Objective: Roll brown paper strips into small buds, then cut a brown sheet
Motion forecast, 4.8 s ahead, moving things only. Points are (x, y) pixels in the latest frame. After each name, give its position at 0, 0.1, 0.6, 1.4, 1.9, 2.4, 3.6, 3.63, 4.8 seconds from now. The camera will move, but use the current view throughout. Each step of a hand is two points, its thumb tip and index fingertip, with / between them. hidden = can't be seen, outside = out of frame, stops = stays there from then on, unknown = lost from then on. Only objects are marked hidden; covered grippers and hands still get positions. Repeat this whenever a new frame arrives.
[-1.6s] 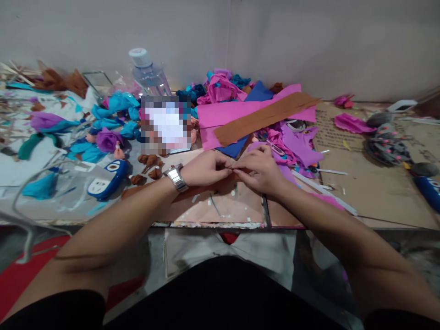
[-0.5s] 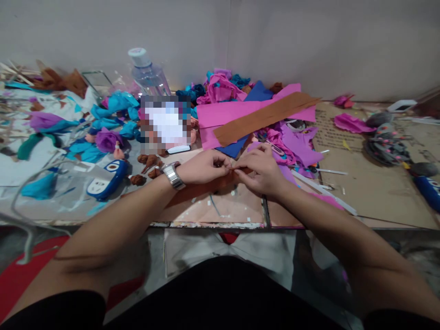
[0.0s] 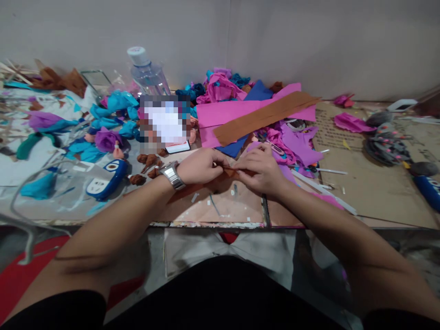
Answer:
left hand: (219, 169)/(230, 172) (218, 170)/(229, 174) (221, 173)/(226, 178) (232, 168)/(228, 174) stops

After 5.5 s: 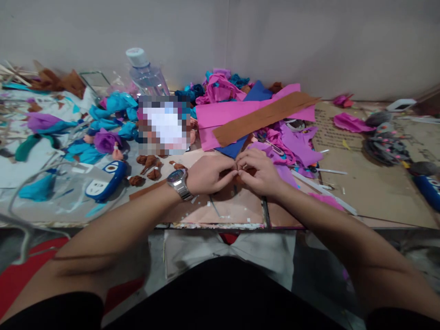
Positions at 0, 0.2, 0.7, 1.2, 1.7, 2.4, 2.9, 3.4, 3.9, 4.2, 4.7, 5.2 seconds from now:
brown crepe paper strip: (230, 185) (230, 184) (233, 173) (227, 169) (228, 183) (230, 172) (225, 169) (229, 180) (229, 181) (228, 181) (225, 183) (221, 184)
left hand: (238, 173)/(233, 177) (237, 171)/(233, 175) (225, 168)/(234, 169) (213, 160)/(217, 161) (234, 169)/(229, 176) (219, 165)/(224, 167) (212, 163)/(216, 165) (235, 169)/(230, 175) (234, 170)/(230, 176) (232, 171)/(227, 178) (229, 174)/(227, 180) (228, 174)/(228, 179)
right hand: (238, 171)/(240, 174) (240, 171)/(240, 173) (244, 167)/(244, 168) (246, 164)/(247, 165) (238, 172)/(238, 172) (245, 166)/(244, 167) (247, 162)/(249, 164) (238, 170)/(238, 170) (237, 171)/(238, 171) (236, 171)/(237, 171) stops

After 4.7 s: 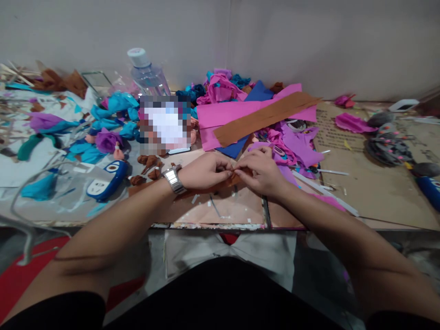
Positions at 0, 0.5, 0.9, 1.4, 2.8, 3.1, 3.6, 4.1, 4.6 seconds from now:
brown crepe paper strip: (225, 183) (221, 184) (220, 184) (219, 184) (230, 183) (229, 182) (231, 181) (231, 182) (235, 179)
left hand: (230, 174)/(227, 180) (228, 174)/(229, 179) (234, 171)/(227, 178) (235, 171)/(229, 178) (234, 173)/(234, 174) (233, 173)/(230, 175) (231, 175)/(227, 176) (234, 170)/(232, 174) (235, 172)/(234, 174)

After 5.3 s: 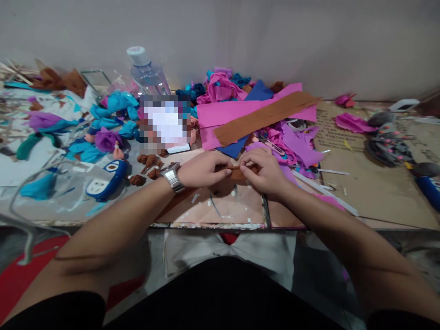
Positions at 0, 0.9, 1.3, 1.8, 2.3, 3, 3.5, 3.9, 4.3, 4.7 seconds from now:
brown crepe paper strip: (234, 176) (227, 183) (224, 184) (220, 185) (221, 185) (220, 184) (219, 183) (224, 183) (234, 179) (236, 178)
right hand: (242, 167)/(242, 170) (237, 170)/(239, 171) (236, 171)/(236, 170) (237, 172)/(233, 172) (237, 171)/(236, 171) (236, 171)/(234, 172) (235, 173)/(235, 173) (237, 173)/(237, 174) stops

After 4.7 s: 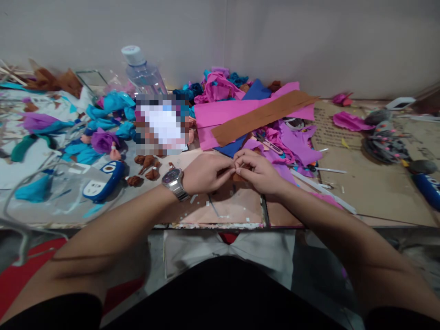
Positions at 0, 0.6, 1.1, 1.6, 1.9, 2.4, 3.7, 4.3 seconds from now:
brown crepe paper strip: (234, 178) (235, 173) (235, 176) (236, 178) (235, 178) (232, 177) (203, 190) (207, 187)

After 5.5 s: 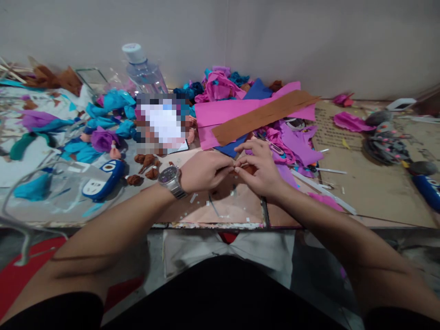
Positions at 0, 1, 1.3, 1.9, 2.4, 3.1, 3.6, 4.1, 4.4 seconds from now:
brown crepe paper strip: (244, 170) (234, 172) (230, 170) (227, 172) (203, 190) (199, 192) (199, 191) (199, 191) (197, 194)
left hand: (232, 168)/(230, 173) (232, 172)/(228, 179) (232, 178)/(218, 180) (232, 179)/(228, 185) (236, 176)/(232, 185) (237, 177)/(234, 183) (239, 173)/(233, 183) (239, 173)/(230, 181) (235, 173)/(227, 181)

